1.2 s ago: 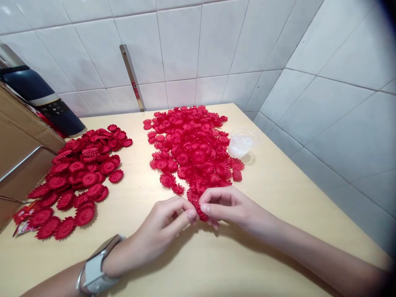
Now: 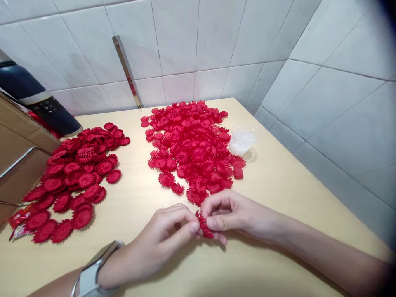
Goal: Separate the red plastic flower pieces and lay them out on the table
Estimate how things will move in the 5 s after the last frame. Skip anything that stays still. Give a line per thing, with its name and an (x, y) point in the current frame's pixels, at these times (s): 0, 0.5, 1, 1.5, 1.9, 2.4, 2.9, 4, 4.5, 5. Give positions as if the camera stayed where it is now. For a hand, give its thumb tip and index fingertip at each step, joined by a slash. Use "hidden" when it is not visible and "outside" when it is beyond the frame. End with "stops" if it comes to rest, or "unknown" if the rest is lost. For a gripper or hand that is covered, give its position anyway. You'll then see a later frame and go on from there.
red plastic flower piece: (204, 225) (201, 227) (202, 223) (197, 209) (200, 216) (203, 222) (201, 224) (202, 234) (203, 236) (205, 226)
left hand: (200, 223)/(203, 243) (198, 229)/(198, 243) (194, 244)/(197, 264) (189, 211)/(190, 225) (195, 215)/(202, 226) (197, 219)/(205, 233) (197, 221)/(203, 234) (201, 232)/(203, 246) (203, 233)/(204, 247) (200, 227)/(206, 239)
right hand: (204, 228)/(207, 231) (207, 240)/(208, 236) (215, 192)/(215, 202) (217, 174)/(216, 180) (196, 213)/(200, 217) (196, 218)/(204, 221) (198, 221)/(204, 230) (204, 235)/(204, 233) (202, 238)/(205, 235) (203, 226)/(206, 228)

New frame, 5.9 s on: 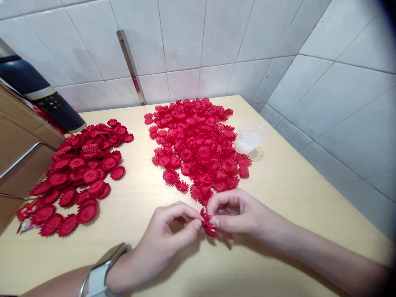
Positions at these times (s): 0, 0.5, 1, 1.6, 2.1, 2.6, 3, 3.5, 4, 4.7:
red plastic flower piece: (209, 223) (208, 212) (216, 234) (210, 206) (208, 218) (205, 211) (203, 215) (202, 218) (206, 213) (221, 230)
left hand: (204, 223)/(208, 234) (199, 226)/(203, 241) (202, 237)/(209, 253) (203, 206)/(204, 213) (204, 212)/(206, 222) (204, 213)/(205, 220) (195, 212)/(195, 220) (185, 203)/(187, 212) (181, 196)/(184, 205) (220, 222)/(215, 247)
right hand: (207, 224)/(210, 227) (225, 191)/(221, 201) (238, 157)/(237, 163) (209, 205)/(213, 213) (204, 219)/(208, 221) (204, 216)/(211, 223) (205, 219)/(212, 228) (222, 235)/(224, 257) (235, 240)/(247, 266) (229, 210)/(242, 223)

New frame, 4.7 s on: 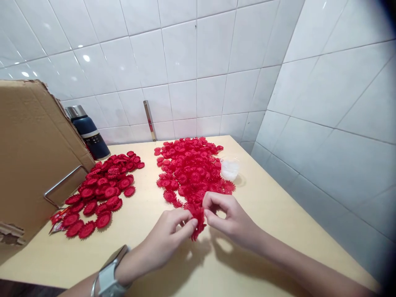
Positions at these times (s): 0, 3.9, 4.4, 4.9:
red plastic flower piece: (198, 224) hidden hidden (178, 219)
right hand: (205, 212)/(211, 220) (206, 200)/(200, 204) stops

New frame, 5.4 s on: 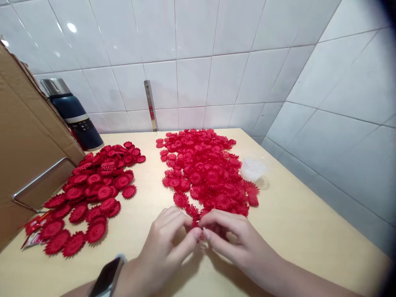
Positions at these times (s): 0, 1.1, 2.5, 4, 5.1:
red plastic flower piece: (197, 226) (208, 228) (206, 231) (210, 227) (210, 238)
left hand: (198, 230)/(198, 240) (206, 245)/(204, 231) (197, 238)/(204, 217) (201, 238)/(213, 234) (205, 243)/(210, 241)
right hand: (204, 234)/(200, 241) (211, 240)/(217, 248) (219, 241)/(209, 251) (212, 223)/(215, 234) (209, 240)/(212, 244)

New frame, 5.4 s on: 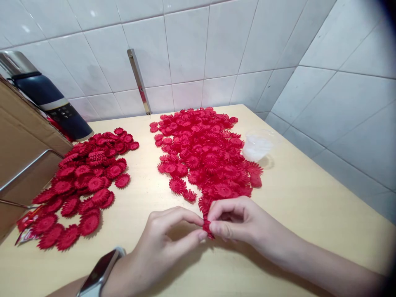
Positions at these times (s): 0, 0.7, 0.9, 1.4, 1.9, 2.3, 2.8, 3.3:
red plastic flower piece: (208, 228) (205, 226) (205, 213) (212, 206) hidden hidden hidden hidden
red plastic flower piece: hidden hidden hidden hidden (236, 146) (215, 216) (212, 214) (209, 217)
left hand: (203, 232)/(210, 230) (197, 230)/(202, 239) (196, 232)/(201, 240) (193, 211)/(196, 222) (185, 212)/(185, 223) (208, 206)/(206, 217) (209, 216)/(211, 217) (213, 229)/(211, 232)
right hand: (207, 236)/(211, 233) (207, 227)/(211, 238) (217, 217)/(217, 230) (216, 176)/(216, 186) (236, 146)/(233, 149) (210, 208)/(211, 217) (209, 212)/(215, 221) (206, 234)/(214, 230)

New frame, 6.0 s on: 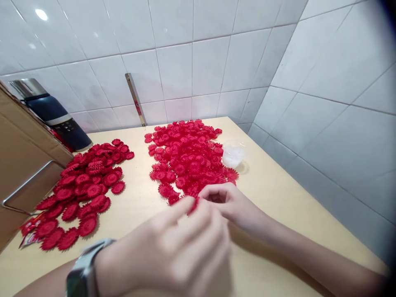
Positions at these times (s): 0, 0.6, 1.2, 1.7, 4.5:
left hand: (200, 232)/(205, 227) (191, 211)/(194, 204) (194, 212)/(190, 211) (193, 213)/(193, 218) (120, 149)/(122, 148)
right hand: (197, 207)/(200, 210) (195, 206)/(199, 212) (195, 208)/(200, 215) (193, 212)/(196, 216) (190, 121)/(186, 127)

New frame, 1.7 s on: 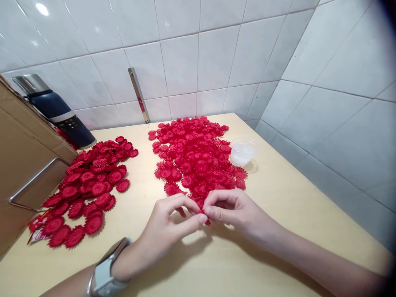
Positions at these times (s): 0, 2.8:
left hand: (203, 214)/(203, 219) (124, 146)/(126, 146)
right hand: (203, 213)/(207, 217) (199, 116)/(194, 123)

